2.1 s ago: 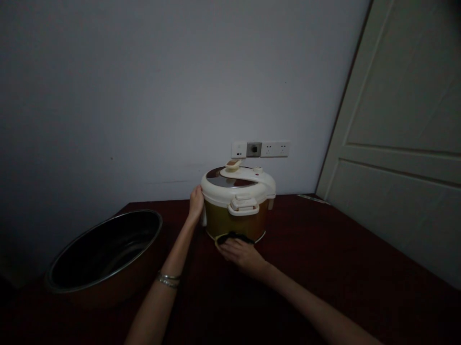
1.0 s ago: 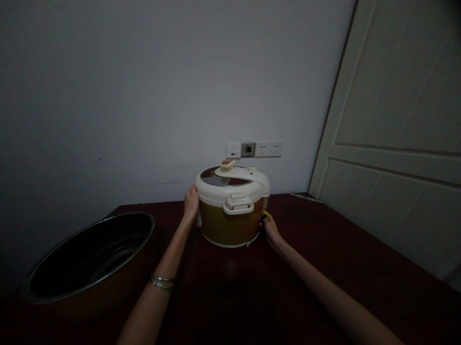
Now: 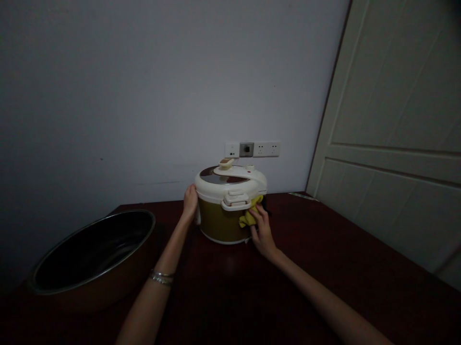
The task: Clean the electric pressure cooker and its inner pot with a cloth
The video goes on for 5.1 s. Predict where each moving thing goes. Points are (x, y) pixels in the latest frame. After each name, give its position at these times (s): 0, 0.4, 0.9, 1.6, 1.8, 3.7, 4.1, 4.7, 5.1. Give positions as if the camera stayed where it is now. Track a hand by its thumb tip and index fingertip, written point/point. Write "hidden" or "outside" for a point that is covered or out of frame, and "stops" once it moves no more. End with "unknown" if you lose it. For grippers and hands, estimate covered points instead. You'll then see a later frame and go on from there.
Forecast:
yellow and black cleaning cloth: (251, 214) (254, 225) (260, 223) (198, 283) (218, 269) (257, 254) (246, 271) (188, 183) (205, 201)
left hand: (193, 186)/(200, 187) (193, 186)/(200, 187) (193, 186)/(201, 187) (193, 186)/(197, 184) (183, 183)/(182, 170) (250, 242)/(253, 240) (238, 251)/(240, 251) (193, 188)/(187, 178) (209, 209)/(202, 194)
right hand: (254, 225)/(248, 211) (253, 230)/(257, 216) (255, 219)/(254, 212) (199, 291)/(198, 266) (225, 274)/(221, 261) (265, 243)/(261, 246) (272, 236)/(267, 237) (267, 237)/(263, 241) (266, 239)/(262, 243)

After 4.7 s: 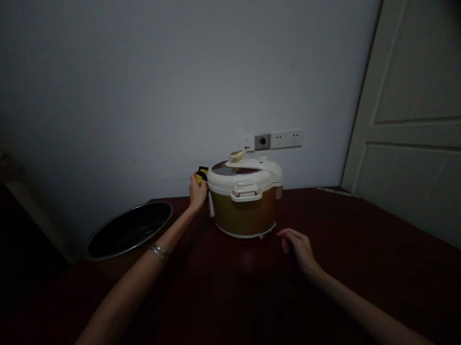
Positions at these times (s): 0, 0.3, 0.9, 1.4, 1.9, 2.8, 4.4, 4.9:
yellow and black cleaning cloth: (201, 176) (215, 193) (254, 206) (252, 220) (277, 209) (223, 208) hidden hidden
left hand: (205, 181)/(200, 171) (219, 200)/(212, 185) (270, 220)/(280, 209) (254, 239)/(271, 237) (282, 226)/(284, 221) (235, 223)/(245, 210) unknown
right hand: (283, 233)/(279, 237) (282, 234)/(277, 239) (288, 233)/(284, 235) (291, 232)/(287, 234) (293, 233)/(289, 232) (290, 233)/(286, 234) (275, 236)/(271, 240) (275, 237)/(270, 241)

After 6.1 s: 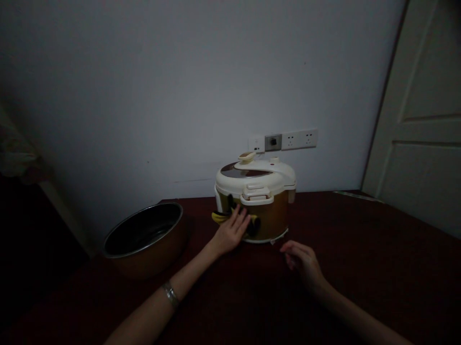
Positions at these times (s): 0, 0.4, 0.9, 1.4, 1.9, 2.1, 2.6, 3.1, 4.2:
yellow and black cleaning cloth: (236, 218) (271, 227) (283, 240) (322, 248) (283, 187) (282, 197) (289, 189) (288, 193) (304, 174)
left hand: (242, 229)/(250, 218) (280, 243)/(295, 241) (303, 270)/(318, 262) (302, 258)/(334, 231) (213, 182)/(219, 169) (216, 188)/(224, 172) stops
right hand: (287, 248)/(283, 253) (300, 244)/(296, 248) (316, 220)/(309, 213) (319, 246)/(306, 228) (285, 194)/(284, 177) (290, 202)/(280, 187) (292, 194)/(285, 184) (292, 195)/(291, 192) (301, 173)/(302, 170)

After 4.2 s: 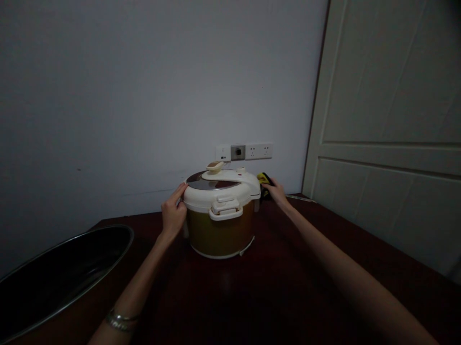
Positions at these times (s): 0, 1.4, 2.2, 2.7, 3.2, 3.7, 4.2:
yellow and black cleaning cloth: (265, 184) (248, 208) (253, 207) (249, 209) (249, 206) (247, 208) (246, 202)
right hand: (263, 183)/(264, 180) (246, 217)/(244, 201) (251, 211)/(247, 201) (249, 215)/(244, 204) (248, 213)/(243, 201) (246, 216)/(240, 204) (246, 208)/(248, 183)

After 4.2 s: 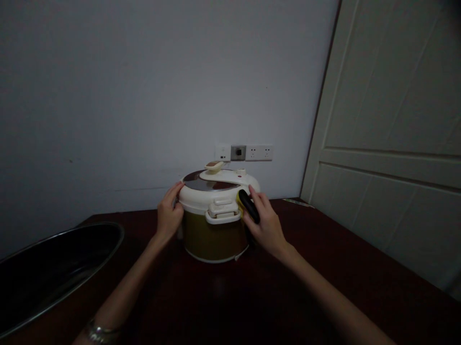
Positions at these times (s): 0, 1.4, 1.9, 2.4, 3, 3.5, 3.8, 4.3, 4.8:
yellow and black cleaning cloth: (246, 206) (228, 228) (222, 249) (156, 202) (174, 193) (200, 226) (202, 228) (198, 207) (210, 216)
left hand: (179, 203)/(186, 184) (233, 234)/(232, 197) (227, 251)/(230, 224) (158, 187)/(156, 183) (174, 198)/(179, 200) (202, 236)/(203, 214) (206, 239)/(207, 216) (194, 214)/(197, 189) (220, 230)/(224, 207)
right hand: (245, 212)/(248, 186) (237, 215)/(235, 187) (232, 219)/(223, 217) (280, 175)/(277, 175) (276, 215)/(275, 215) (274, 218)/(273, 218) stops

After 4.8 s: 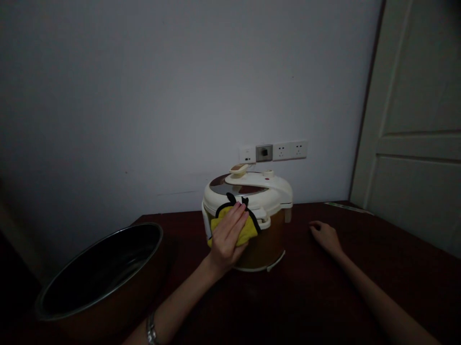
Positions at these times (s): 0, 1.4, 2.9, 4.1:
yellow and black cleaning cloth: (236, 222) (208, 237) (227, 247) (192, 299)
left hand: (248, 238)/(250, 213) (214, 236)/(221, 225) (229, 230)/(237, 226) (194, 252)/(196, 261)

